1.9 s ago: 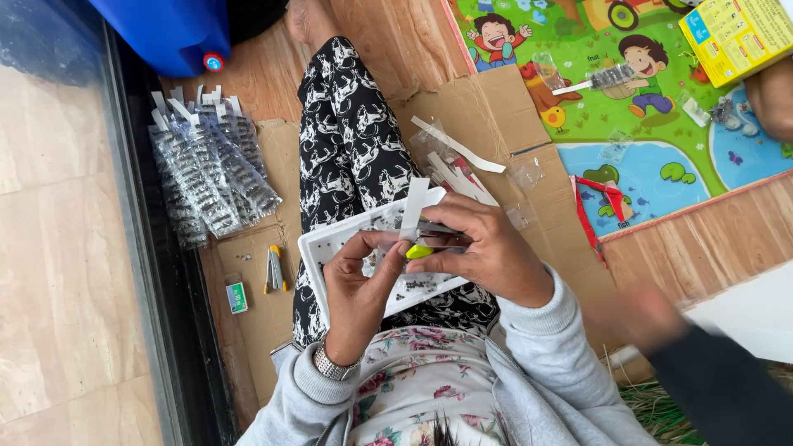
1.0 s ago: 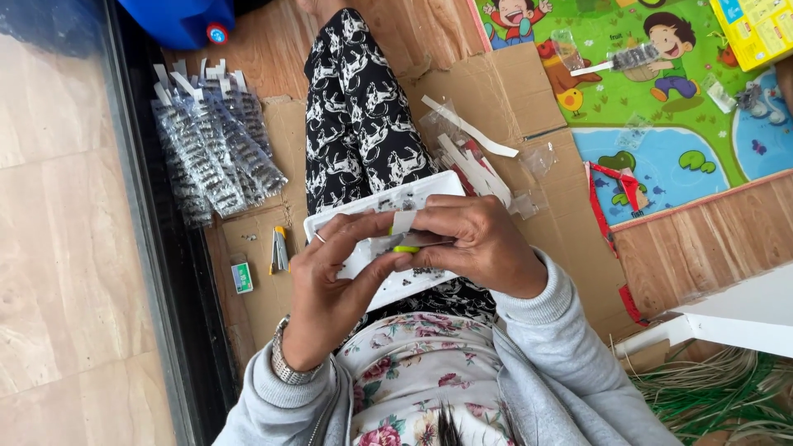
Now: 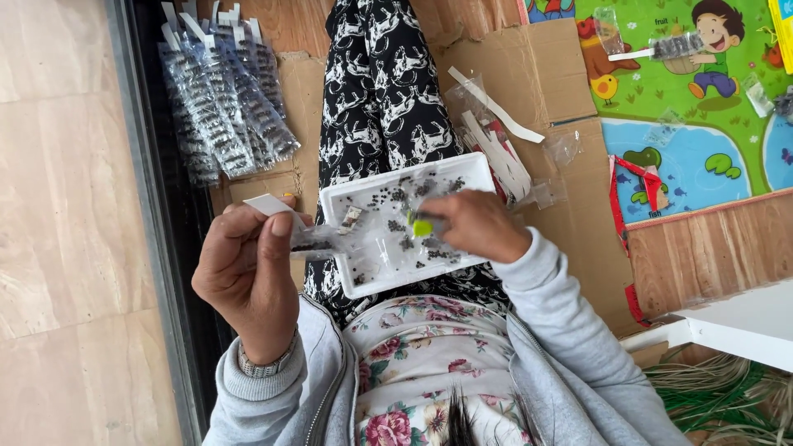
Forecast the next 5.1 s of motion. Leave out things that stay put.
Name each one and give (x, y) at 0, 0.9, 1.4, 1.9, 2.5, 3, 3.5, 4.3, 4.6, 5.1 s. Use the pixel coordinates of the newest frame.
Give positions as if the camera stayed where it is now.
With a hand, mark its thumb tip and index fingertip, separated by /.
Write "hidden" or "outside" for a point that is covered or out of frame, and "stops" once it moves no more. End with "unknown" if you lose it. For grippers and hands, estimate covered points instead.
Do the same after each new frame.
lime-green stapler: (426, 223) (494, 171) (547, 184) (541, 200) (536, 232) (506, 218) (535, 207) (549, 213) (521, 239) (506, 255)
paper strip with stapled peppercorn sachets: (307, 238) (382, 264) (436, 263) (452, 259) (467, 263) (460, 266) (471, 247) (464, 243) (471, 250) (468, 257)
left hand: (280, 217)/(274, 223) (376, 225)/(401, 211) (455, 224)/(451, 229) (463, 228)/(458, 236) (458, 229)/(487, 216) (445, 243)/(480, 195) (469, 233)/(460, 227) (468, 237)/(454, 229) (476, 243)/(462, 235) (481, 256)/(468, 250)
right hand: (429, 246)/(409, 243) (462, 194)/(468, 196) (504, 214)/(487, 180) (495, 219)/(494, 213) (492, 270)/(500, 264) (468, 235)/(485, 249) (490, 221)/(497, 226) (530, 245)/(525, 212) (498, 275)/(495, 226) (486, 289)/(490, 261)

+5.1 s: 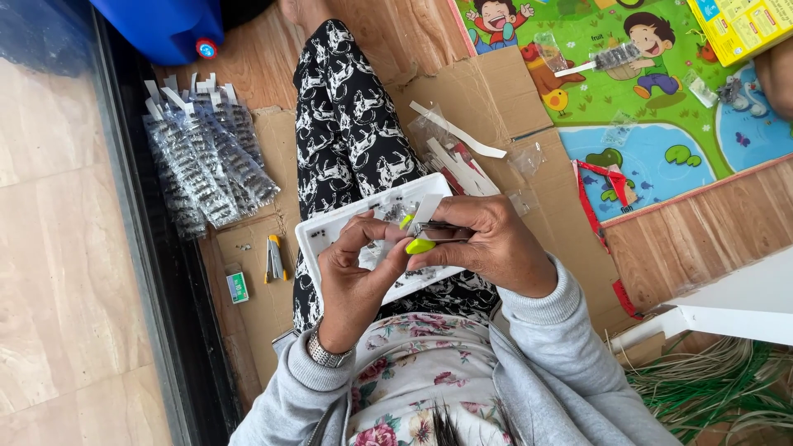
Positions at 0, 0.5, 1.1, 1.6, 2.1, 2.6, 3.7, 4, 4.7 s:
lime-green stapler: (430, 234) (429, 240) (417, 217) (452, 187) (440, 189) (448, 186) (483, 150) (474, 152) (452, 185)
paper strip with stapled peppercorn sachets: (403, 242) (402, 240) (393, 231) (395, 216) (396, 216) (407, 213) (427, 197) (417, 196) (406, 181)
left hand: (415, 241)/(405, 238) (406, 254)/(392, 217) (409, 249)/(373, 175) (389, 229)/(374, 188) (387, 215)/(375, 180) (385, 213)/(384, 182) (414, 228)/(421, 215) (415, 210)/(418, 214) (398, 170)/(394, 190)
right hand: (417, 264)/(419, 242) (415, 263)/(418, 246) (404, 236)/(413, 237) (428, 221)/(431, 220) (416, 222)/(422, 217) (426, 211)/(440, 217) (436, 175)/(464, 179) (432, 178)/(456, 186) (423, 214)/(449, 227)

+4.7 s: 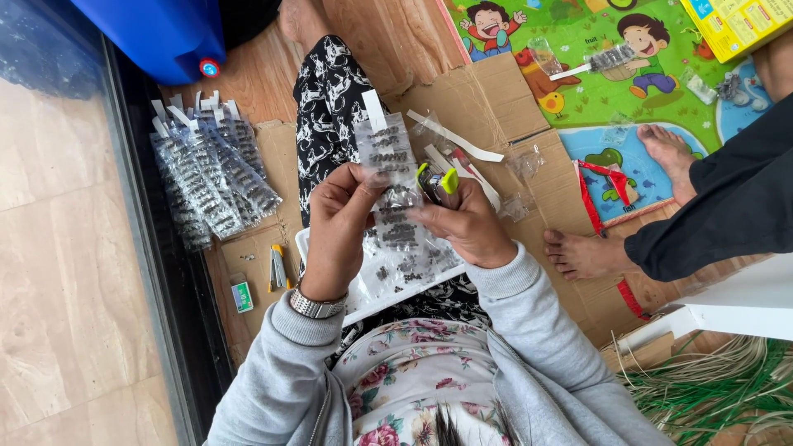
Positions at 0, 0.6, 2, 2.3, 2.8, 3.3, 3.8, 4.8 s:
lime-green stapler: (437, 185) (466, 158) (442, 187) (468, 169) (459, 172) (440, 208) (438, 208) (395, 236)
paper strip with stapled peppercorn sachets: (393, 183) (417, 197) (399, 205) (421, 210) (416, 215) (393, 210) (393, 210) (342, 218)
left hand: (382, 172)/(381, 192) (401, 232)/(405, 197) (394, 182)/(390, 196) (410, 240)/(415, 204) (407, 230)/(412, 212) (387, 200)/(390, 197) (386, 200)/(389, 196) (318, 218)/(317, 211)
right hand: (411, 214)/(437, 225) (427, 181)/(446, 180) (416, 210)/(432, 217) (428, 190)/(450, 197) (420, 192)/(442, 197) (423, 248)/(443, 240) (418, 248)/(439, 242) (394, 267)/(385, 248)

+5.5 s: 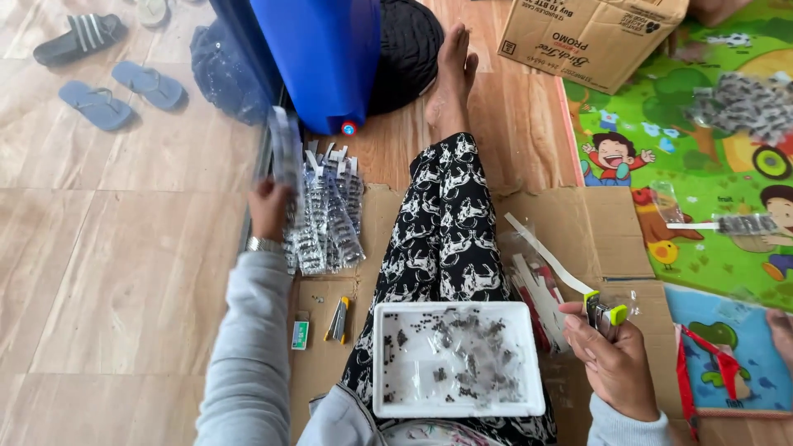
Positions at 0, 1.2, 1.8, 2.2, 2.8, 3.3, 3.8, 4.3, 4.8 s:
lime-green stapler: (603, 316) (572, 313) (540, 331) (536, 339) (621, 368) (587, 334) (586, 297) (545, 311) (545, 305)
paper strip with stapled peppercorn sachets: (286, 167) (304, 214) (295, 210) stops
white plastic tray of sachets: (456, 359) (456, 359) (456, 359) (439, 353) (398, 349) (414, 366) stops
clear bag of red and white paper strips: (541, 301) (541, 301) (541, 301) (541, 301) (541, 301) (541, 301) (541, 301) (517, 283) (525, 275)
left hand: (290, 189)/(286, 180) (347, 253)/(353, 235) (380, 313)/(387, 298) (377, 329)/(384, 295) (359, 324)/(369, 294) (373, 311)/(368, 289) (477, 209)/(485, 205) (504, 251)/(497, 249) (529, 227)/(519, 236)
right hand: (575, 325)/(563, 312) (543, 318)/(538, 308) (517, 337)/(522, 335) (515, 350)/(526, 352) (595, 361)/(603, 369) (572, 332)/(577, 338) (565, 291)/(576, 298) (526, 316)/(545, 311) (524, 311)/(547, 304)

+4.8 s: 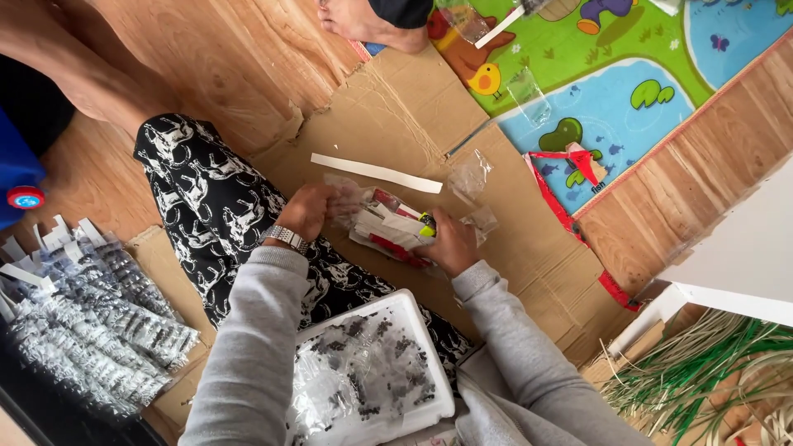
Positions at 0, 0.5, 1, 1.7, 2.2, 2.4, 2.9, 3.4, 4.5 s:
lime-green stapler: (428, 225) (429, 232) (434, 236) (438, 239) (435, 240) (435, 240) (383, 242) (400, 232) (371, 350)
long white paper strip: hidden hidden hidden hidden hidden hidden (412, 237) (316, 189) (303, 421)
clear bag of red and white paper strips: (389, 225) (391, 230) (398, 229) (400, 234) (398, 236) (398, 235) (407, 239) (392, 232) hidden
left hand: (353, 179)/(350, 195) (359, 223)/(354, 217) (364, 210)/(371, 207) (383, 221)/(378, 210) (380, 217)/(386, 219) (386, 225)/(371, 225) (384, 223)/(364, 218) (224, 160)/(217, 163) outside
right hand: (413, 252)/(429, 220) (417, 266)/(434, 221) (415, 269)/(434, 218) (414, 268)/(435, 216) (415, 269)/(432, 219) (416, 270)/(434, 220) (380, 254)/(382, 206) (383, 256)/(402, 209) (307, 392)/(322, 375)

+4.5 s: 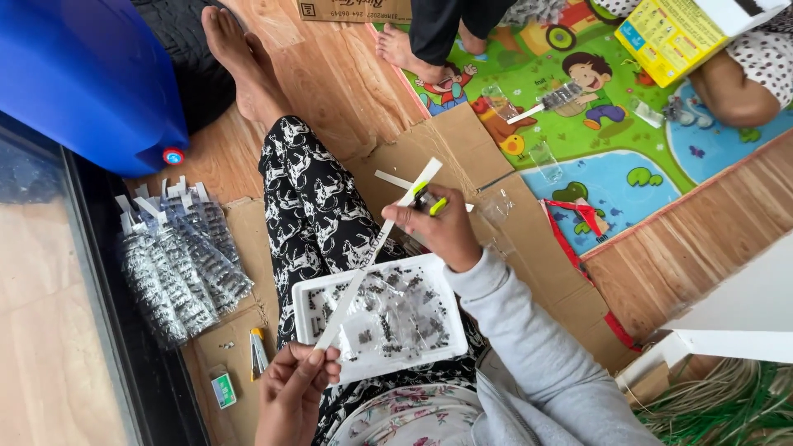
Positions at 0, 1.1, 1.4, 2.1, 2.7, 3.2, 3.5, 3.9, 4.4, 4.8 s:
lime-green stapler: (429, 201) (519, 224) (508, 205) (497, 236) (516, 210) (433, 239) (419, 246) (356, 284) (327, 296) (332, 288)
white plastic tray of sachets: (379, 318) (379, 318) (379, 318) (379, 318) (379, 318) (378, 311) (370, 315) (345, 321) stops
long white paper strip: (373, 258) (406, 304) (403, 292) (373, 282) (419, 283) (288, 246) (295, 285) (258, 281) (267, 290) (221, 312)
left hand: (315, 357)/(321, 360) (308, 376)/(295, 352) (309, 362)/(298, 341) (254, 313)/(223, 293) (340, 363)/(344, 360) (301, 347)/(300, 343) (308, 365)/(308, 361) (295, 361)/(293, 358) (292, 353)/(255, 339) (289, 352)/(299, 336)
right hand: (390, 214)/(398, 214) (493, 245)/(499, 257) (491, 230)/(496, 233) (482, 269)/(486, 261) (492, 230)/(501, 235) (417, 259)/(437, 240) (411, 259)/(408, 245) (346, 298)/(361, 287) (323, 307)/(334, 295) (326, 304)/(338, 307)

